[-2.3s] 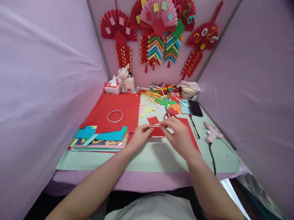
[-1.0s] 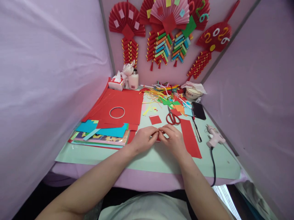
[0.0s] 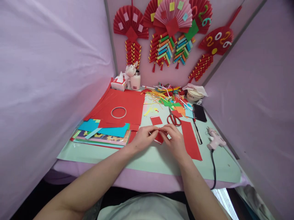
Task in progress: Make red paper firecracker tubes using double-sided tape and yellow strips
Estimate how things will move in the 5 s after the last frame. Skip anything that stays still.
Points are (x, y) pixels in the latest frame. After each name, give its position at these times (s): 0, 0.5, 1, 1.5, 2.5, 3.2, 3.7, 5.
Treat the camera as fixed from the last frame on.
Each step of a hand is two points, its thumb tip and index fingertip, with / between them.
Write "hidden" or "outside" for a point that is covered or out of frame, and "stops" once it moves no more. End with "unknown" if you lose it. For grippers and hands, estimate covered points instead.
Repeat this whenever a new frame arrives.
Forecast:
left hand: (158, 131)/(163, 132) (158, 133)/(163, 134) (158, 132)/(162, 135) (158, 132)/(162, 135) (158, 133)/(162, 135) (157, 133)/(161, 136) (157, 134)/(161, 137) (153, 132)/(154, 131)
right hand: (163, 132)/(160, 131) (162, 132)/(159, 133) (162, 132)/(159, 133) (162, 133)/(159, 132) (162, 133)/(161, 135) (162, 133)/(160, 134) (163, 133)/(161, 135) (162, 107)/(158, 106)

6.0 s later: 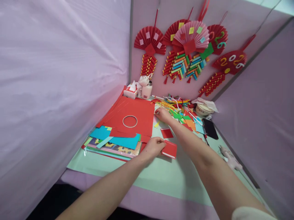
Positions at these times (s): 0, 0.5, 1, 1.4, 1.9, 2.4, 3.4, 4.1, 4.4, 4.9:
red paper square with taped edges: (170, 150) (170, 150) (170, 151) (170, 150) (169, 142) (171, 141) (172, 144) (172, 142) stops
thin yellow paper strip: hidden hidden (164, 114) (197, 108) (185, 125) (179, 135) (174, 139) (174, 140) (173, 139) (175, 138)
left hand: (166, 145)/(166, 145) (166, 146)/(167, 145) (167, 146)/(167, 146) (166, 146)/(167, 146) (165, 138)/(166, 138) (167, 139)/(168, 138) (170, 142)/(172, 140) (170, 142)/(174, 140) (168, 140)/(171, 139) (168, 140)/(169, 138)
right hand: (156, 114)/(155, 114) (160, 127)/(157, 126) (168, 111)/(167, 112) (198, 100)/(201, 100) (186, 133)/(185, 133) (178, 139)/(177, 135) (175, 140)/(177, 137) (174, 139)/(179, 135) (177, 140)/(180, 135) (181, 139)/(183, 134)

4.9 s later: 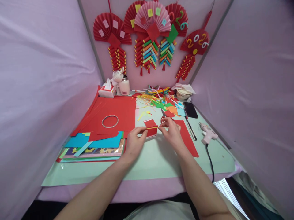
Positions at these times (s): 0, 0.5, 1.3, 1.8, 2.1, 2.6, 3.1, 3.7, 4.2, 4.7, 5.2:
left hand: (147, 131)/(148, 129) (148, 131)/(150, 130) (152, 132)/(150, 132) (150, 131)/(152, 131) (153, 132)/(152, 131) (150, 130)/(152, 131) (149, 131)/(151, 130) (151, 132)/(153, 131) (151, 131)/(153, 132) stops
right hand: (160, 126)/(161, 122) (160, 127)/(162, 122) (158, 132)/(156, 124) (158, 130)/(158, 124) (158, 131)/(158, 123) (158, 129)/(159, 122) (156, 129)/(156, 128) (156, 129)/(156, 130) (159, 126)/(159, 129) (155, 129)/(154, 124) (161, 125)/(161, 121)

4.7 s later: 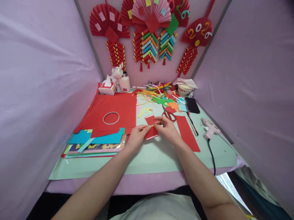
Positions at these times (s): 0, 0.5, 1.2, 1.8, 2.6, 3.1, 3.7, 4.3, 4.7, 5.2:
left hand: (152, 126)/(152, 128) (152, 126)/(153, 127) (149, 124)/(148, 122) (150, 127)/(151, 128) (150, 128)/(152, 127) (150, 128)/(152, 128) (149, 129)/(152, 130) (148, 127)/(150, 127) (147, 130)/(149, 132) (148, 130)/(151, 132)
right hand: (155, 124)/(154, 120) (161, 121)/(161, 117) (158, 129)/(156, 122) (155, 126)/(154, 122) (153, 127)/(150, 127) (154, 128)/(152, 129) (154, 128)/(152, 129) (154, 127)/(154, 127) (155, 131)/(154, 132) (156, 131)/(155, 132)

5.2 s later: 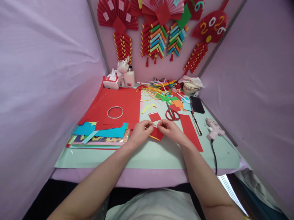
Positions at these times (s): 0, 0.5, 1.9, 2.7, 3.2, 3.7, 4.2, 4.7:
red paper square with taped edges: (157, 133) (156, 132) (155, 134) (154, 127) (148, 118) (146, 117) (147, 119) (150, 122)
thin yellow paper strip: hidden (163, 127) hidden (165, 128) (165, 128) (159, 121) (158, 122) (159, 118)
left hand: (152, 126)/(154, 128) (154, 125)/(155, 126) (153, 128)/(156, 129) (148, 124)/(149, 124) (141, 117)/(141, 117) (141, 117)/(141, 116) (141, 117)/(141, 117) (145, 120)/(145, 119)
right hand: (160, 128)/(159, 129) (158, 125)/(156, 125) (157, 126)/(156, 127) (175, 110)/(174, 111) (166, 112)/(162, 111) (161, 123)/(159, 126) (161, 122)/(159, 124) (162, 119)/(159, 115)

